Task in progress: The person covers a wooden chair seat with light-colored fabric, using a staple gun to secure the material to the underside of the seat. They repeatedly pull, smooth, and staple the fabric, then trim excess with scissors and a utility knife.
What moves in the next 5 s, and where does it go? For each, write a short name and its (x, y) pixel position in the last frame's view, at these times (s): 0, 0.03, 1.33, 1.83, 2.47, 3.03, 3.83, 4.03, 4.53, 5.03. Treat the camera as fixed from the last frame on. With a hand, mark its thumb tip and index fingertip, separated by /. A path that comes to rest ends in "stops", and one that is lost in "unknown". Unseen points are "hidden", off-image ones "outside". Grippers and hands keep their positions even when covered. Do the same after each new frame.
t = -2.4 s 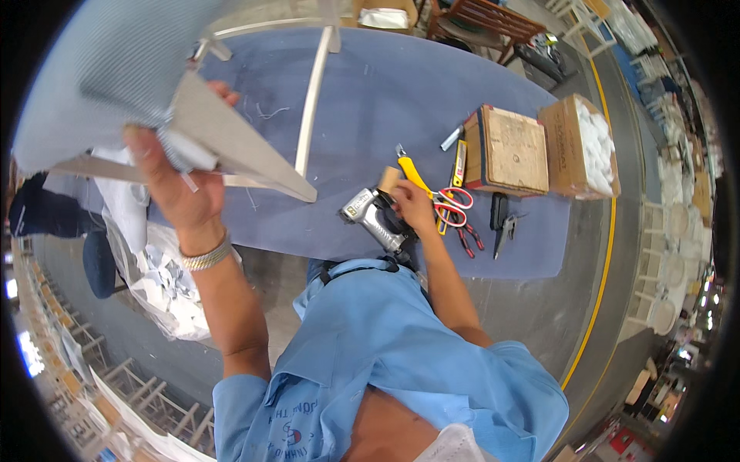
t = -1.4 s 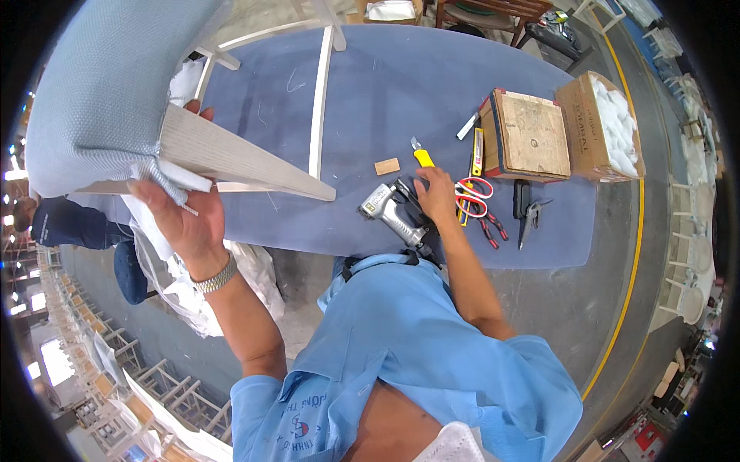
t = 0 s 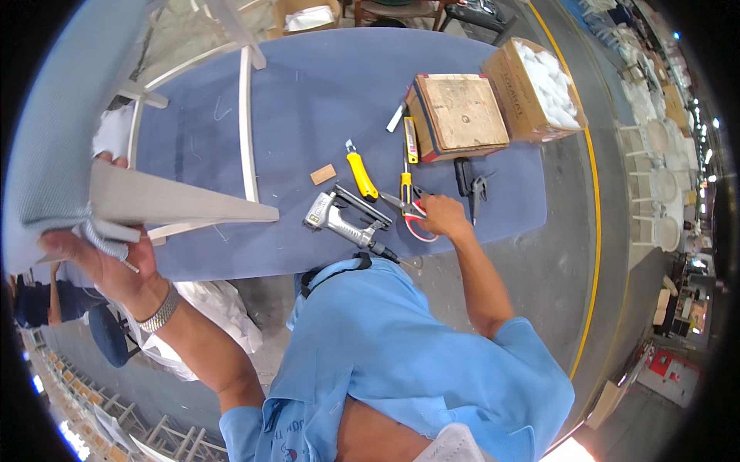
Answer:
wooden chair with light blue fabric seat: (81, 139) (83, 135) (36, 216) (38, 218) (36, 208) (40, 189) (38, 189) (38, 192) (36, 195) (49, 190)
scissors with red and white handles: (408, 213) (413, 217) (339, 162) stops
yellow and black screwdriver: (406, 185) (406, 185) hidden hidden (123, 414) (168, 402) (213, 366) (340, 153) (382, 196) (382, 196)
silver pneumatic staple gun: (346, 219) (346, 219) (346, 219) (346, 219) (346, 219) (346, 219) (346, 219) (346, 219) (341, 214) (322, 221)
left hand: (53, 245)/(81, 164) (54, 251)/(80, 171) (68, 183)/(94, 129) (68, 188)/(84, 131) (88, 186)/(95, 125) (129, 184)/(119, 119) (134, 192)/(123, 130) (113, 198)/(117, 125) (122, 182)/(120, 133) (127, 182)/(124, 132)

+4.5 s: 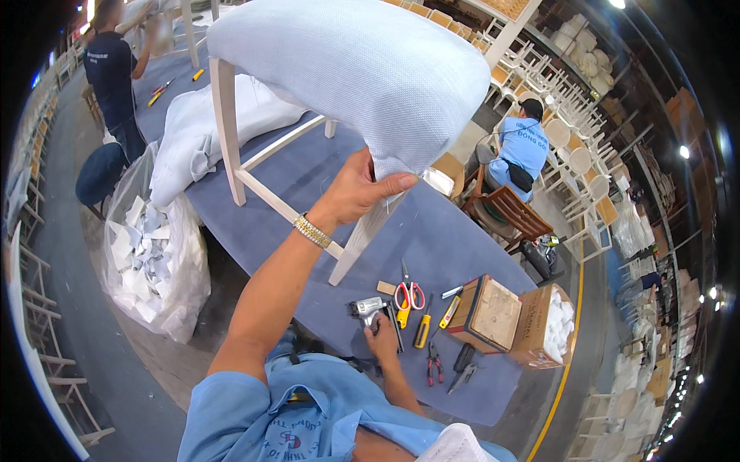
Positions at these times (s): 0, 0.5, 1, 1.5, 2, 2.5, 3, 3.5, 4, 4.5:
wooden chair with light blue fabric seat: (345, 83) (340, 93) (343, 94) (352, 96) (361, 105) (376, 110) (379, 125) (362, 108) (343, 86) (376, 81)
silver pneumatic staple gun: (377, 320) (393, 308) (394, 241) (380, 214) (388, 224) (393, 224) (394, 247) (380, 215) (368, 324) (377, 333)
left hand: (416, 182)/(408, 154) (416, 185)/(412, 158) (423, 194)/(423, 164) (421, 198)/(418, 172) (424, 199)/(417, 187) (414, 204)/(419, 193) (407, 196)/(418, 187) (407, 191)/(418, 179) (400, 178)/(416, 164) (401, 166)/(399, 150)
right hand: (368, 330)/(380, 313) (385, 308)/(398, 301) (397, 262)/(423, 242) (386, 247)/(406, 232) (386, 255)/(407, 240) (385, 256)/(405, 242) (378, 265)/(399, 255) (377, 253)/(397, 241) (359, 340)/(380, 330) (354, 343)/(370, 325)

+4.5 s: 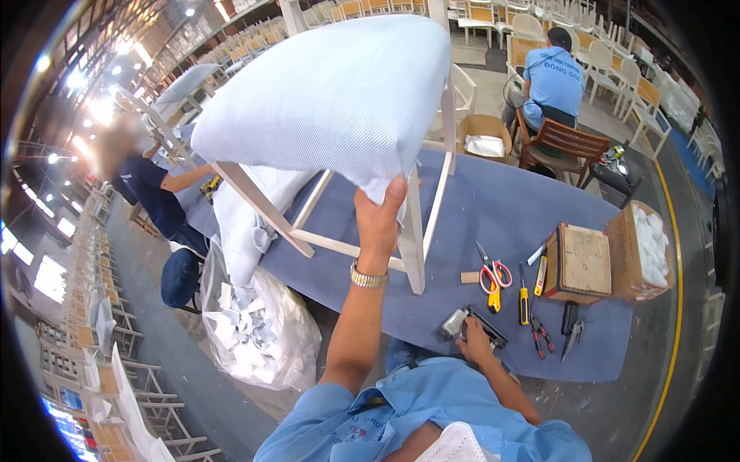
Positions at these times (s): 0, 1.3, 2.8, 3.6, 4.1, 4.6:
wooden chair with light blue fabric seat: (335, 115) (349, 128) (348, 134) (340, 129) (328, 137) (324, 129)
small tan block: (469, 277) (445, 165) (455, 284) (460, 273) stops
scissors with red and white handles: (491, 269) (491, 269) (491, 269) (450, 315) (377, 278) (379, 251)
left hand: (397, 179)/(398, 160) (407, 190)/(405, 173) (283, 197)/(333, 161) (369, 194)/(382, 161) (375, 182)/(387, 176) (380, 186)/(392, 182)
right hand: (456, 343)/(467, 320) (443, 179)/(442, 169) (463, 288)/(467, 283) (422, 329)/(444, 304) (349, 295)/(392, 260) (348, 265)/(393, 235)

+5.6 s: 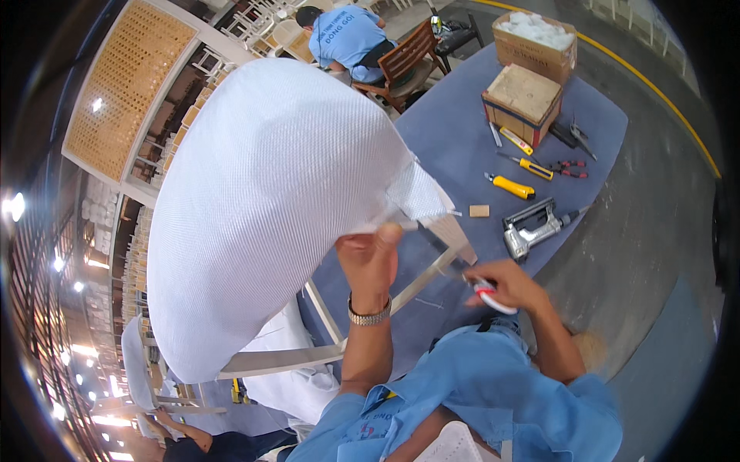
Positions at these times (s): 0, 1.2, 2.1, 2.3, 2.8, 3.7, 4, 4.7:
wooden chair with light blue fabric seat: (266, 208) (281, 204) (302, 214) (298, 207) (295, 209) (277, 198) (251, 240) (285, 195)
scissors with red and white handles: (472, 281) (490, 177) stops
silver pneumatic staple gun: (533, 229) (532, 223) (554, 247) (494, 265) (472, 265) (486, 273) (504, 296) (508, 288)
left hand: (384, 227)/(356, 190) (406, 175)/(398, 160) (425, 167)/(428, 147) (424, 171)/(421, 153) (419, 173)/(420, 154) (406, 179)/(403, 159) (386, 338)/(372, 281) (356, 185)/(308, 56)
right hand: (470, 306)/(468, 276) (540, 216)/(540, 224) (531, 257)/(541, 201) (462, 251)/(468, 220) (435, 235)/(438, 213) (448, 247)/(452, 207) (455, 278)/(455, 243) (443, 273)/(452, 252)

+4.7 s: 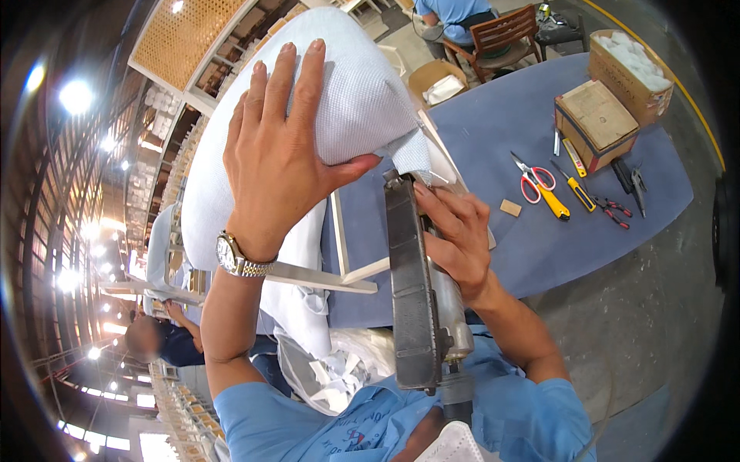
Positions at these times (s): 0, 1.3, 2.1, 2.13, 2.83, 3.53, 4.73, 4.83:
wooden chair with light blue fabric seat: (301, 144) (254, 188) (321, 156) stops
silver pneumatic staple gun: (425, 289) (416, 225) (561, 267) (560, 264) (549, 251) stops
yellow utility knife: (553, 202) (553, 202) (553, 202) (553, 202) (546, 193) (599, 134) (423, 122) (424, 124)
small light blue fabric scrap: hidden hidden hidden hidden (420, 165) (434, 143) (426, 133) (426, 133)
left hand: (357, 152)/(319, 45) (361, 104)/(357, 53) (415, 307)/(409, 291) (412, 302)/(406, 286) (370, 210)/(415, 193) (406, 148)/(424, 128) (416, 140)/(429, 128) (417, 140)/(430, 128)
right hand: (409, 251)/(417, 236) (403, 193)/(396, 165) (558, 264)/(563, 260) (558, 261)/(561, 257) (549, 210)/(553, 193) (600, 137)/(574, 132) (489, 94)/(414, 129) (492, 93)/(416, 132)

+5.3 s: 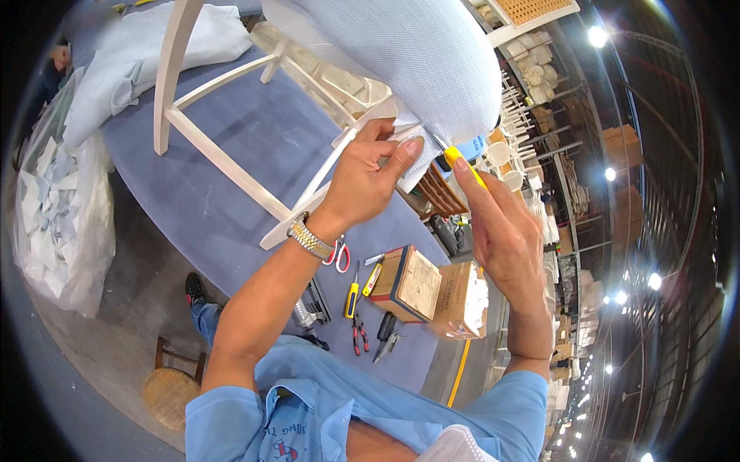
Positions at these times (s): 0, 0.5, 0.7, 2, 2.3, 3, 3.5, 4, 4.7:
yellow utility knife: (459, 162) (469, 173) (469, 174) (465, 189) (461, 187) (456, 186) (455, 178) (478, 194) (380, 240)
small light blue fabric scrap: (414, 156) (415, 157) (415, 157) (411, 161) (411, 160) (409, 164) (399, 173) (363, 178) (288, 148)
left hand: (421, 149)/(416, 157) (419, 150)/(418, 157) (420, 151)/(420, 153) (417, 162)/(417, 155) (418, 162)/(417, 153) (414, 167)/(414, 159) (409, 173)/(403, 167) (369, 172)/(376, 168) (309, 153)/(308, 134)
right hand: (483, 211)/(462, 160) (492, 220)/(471, 172) (494, 222)/(470, 175) (465, 206)/(471, 178) (460, 203)/(466, 174) (455, 204)/(463, 182) (460, 196)/(466, 181) (466, 207)/(473, 182) (369, 244)/(372, 238)

